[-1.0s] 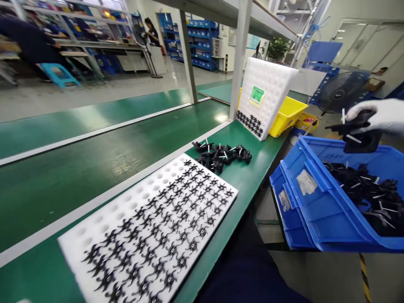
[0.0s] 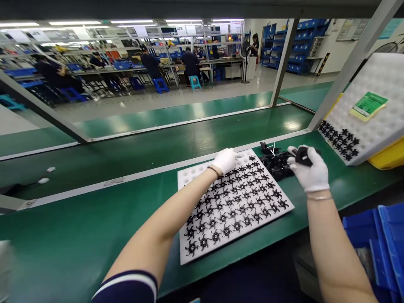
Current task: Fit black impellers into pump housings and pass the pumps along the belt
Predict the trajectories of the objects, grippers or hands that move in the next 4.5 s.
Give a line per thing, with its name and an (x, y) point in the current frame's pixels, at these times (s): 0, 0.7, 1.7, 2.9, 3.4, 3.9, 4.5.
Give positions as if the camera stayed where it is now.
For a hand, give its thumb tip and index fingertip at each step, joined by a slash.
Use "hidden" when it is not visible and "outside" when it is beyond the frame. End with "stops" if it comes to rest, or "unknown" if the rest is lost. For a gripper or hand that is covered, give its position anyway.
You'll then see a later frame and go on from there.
black pump housing with white shaft: (304, 157) (306, 172) (271, 180) (254, 189) (260, 209) (258, 212) (255, 212)
black impeller: hidden (251, 163) (245, 216) (229, 217) (240, 217) stops
left hand: (239, 160)/(240, 160) (247, 160)/(245, 164) (241, 215)/(247, 220) (231, 219)/(230, 202) (236, 223)/(235, 210) (231, 218)/(233, 211) (242, 225)/(237, 212)
right hand: (310, 146)/(301, 147) (319, 169)/(297, 168) (281, 174)/(264, 181) (254, 185)/(248, 184) (273, 223)/(262, 195) (256, 242)/(258, 202) (252, 233)/(254, 198)

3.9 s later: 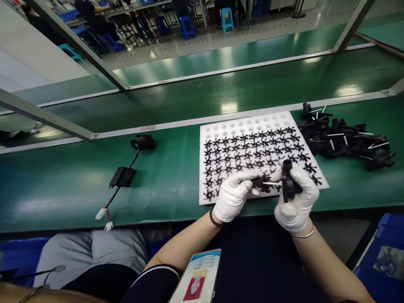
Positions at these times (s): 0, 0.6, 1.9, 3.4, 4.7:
black pump housing with white shaft: (288, 182) (287, 180) hidden (194, 83) (94, 84)
black impeller: (261, 183) (265, 182) (237, 144) hidden hidden
black pump body with cable: (143, 143) (143, 143) (131, 137) (193, 83) (96, 89)
left hand: (252, 181)/(255, 174) (265, 191)/(260, 177) (148, 129)/(143, 132) (203, 97)/(194, 95) (204, 147)/(205, 145)
right hand: (279, 211)/(291, 172) (276, 202)/(287, 166) (245, 135)/(232, 137) (236, 93)/(233, 91) unknown

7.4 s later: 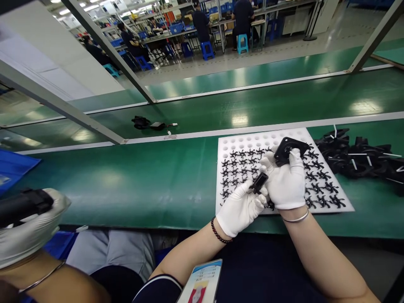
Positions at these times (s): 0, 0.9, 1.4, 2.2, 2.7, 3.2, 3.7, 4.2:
black pump housing with white shaft: (290, 151) (293, 158) (281, 174) (259, 186) (264, 185) (282, 165) (266, 146) (219, 131)
black impeller: (259, 183) (238, 174) (256, 192) (247, 188) (261, 183) (283, 164) hidden hidden
black pump body with cable: hidden hidden hidden hidden hidden (166, 140) (166, 140) (174, 135)
left hand: (253, 181)/(264, 183) (239, 169)/(241, 166) (262, 196)/(258, 183) (257, 190)/(257, 178) (269, 193)/(254, 161) (240, 201)/(238, 176) (199, 159)/(195, 145) (176, 126)/(187, 136)
right hand: (295, 147)/(277, 149) (298, 153)/(289, 154) (273, 178)/(289, 157) (260, 201)/(268, 178) (277, 172)/(259, 170) (294, 152)/(283, 152) (283, 137)/(277, 134) (233, 123)/(229, 120)

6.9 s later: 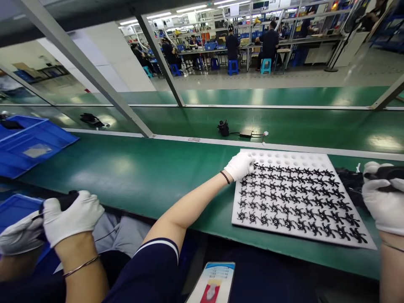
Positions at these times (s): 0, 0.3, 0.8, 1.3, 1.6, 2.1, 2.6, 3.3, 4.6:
black pump housing with white shaft: (388, 174) (353, 179) (321, 192) (354, 224) (339, 196) (270, 179) (284, 180) (289, 185) (295, 193)
black impeller: (252, 164) (246, 156) (274, 214) (280, 238) (254, 203) (258, 205) (249, 191) (253, 192) (265, 193)
left hand: (251, 166)/(252, 167) (243, 153)/(238, 155) (275, 225)/(267, 202) (296, 251)/(285, 228) (250, 203)/(263, 207) (251, 201)/(259, 211) (246, 187)/(245, 180) (259, 199)/(251, 185) (266, 199)/(260, 188)
right hand: (395, 189)/outside (352, 180)/(349, 168) (336, 195)/(311, 195) (377, 229)/(341, 216) (331, 197)/(322, 181) (271, 172)/(259, 172) (292, 176)/(282, 174) (291, 194)/(291, 169) (278, 207)/(292, 171)

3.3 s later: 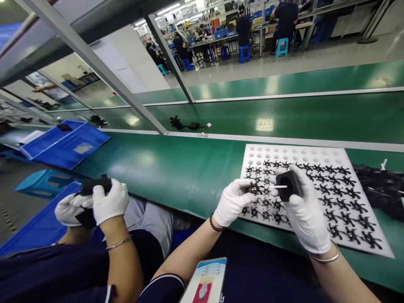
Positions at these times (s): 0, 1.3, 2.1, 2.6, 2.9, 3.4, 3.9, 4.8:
black pump housing with white shaft: (288, 185) (292, 193) (301, 199) (287, 190) (314, 178) (301, 181) (302, 183) (287, 189)
black impeller: (253, 189) (263, 192) (277, 196) (283, 186) (315, 174) (299, 178) (304, 180) (287, 189)
left hand: (259, 197)/(253, 183) (263, 198)/(258, 187) (277, 198)/(274, 190) (284, 208)/(274, 165) (267, 225)/(275, 184) (292, 204)/(289, 162) (286, 207)/(282, 161) (268, 213)/(264, 162)
right hand: (288, 195)/(292, 168) (273, 207)/(290, 171) (277, 212)/(296, 178) unknown

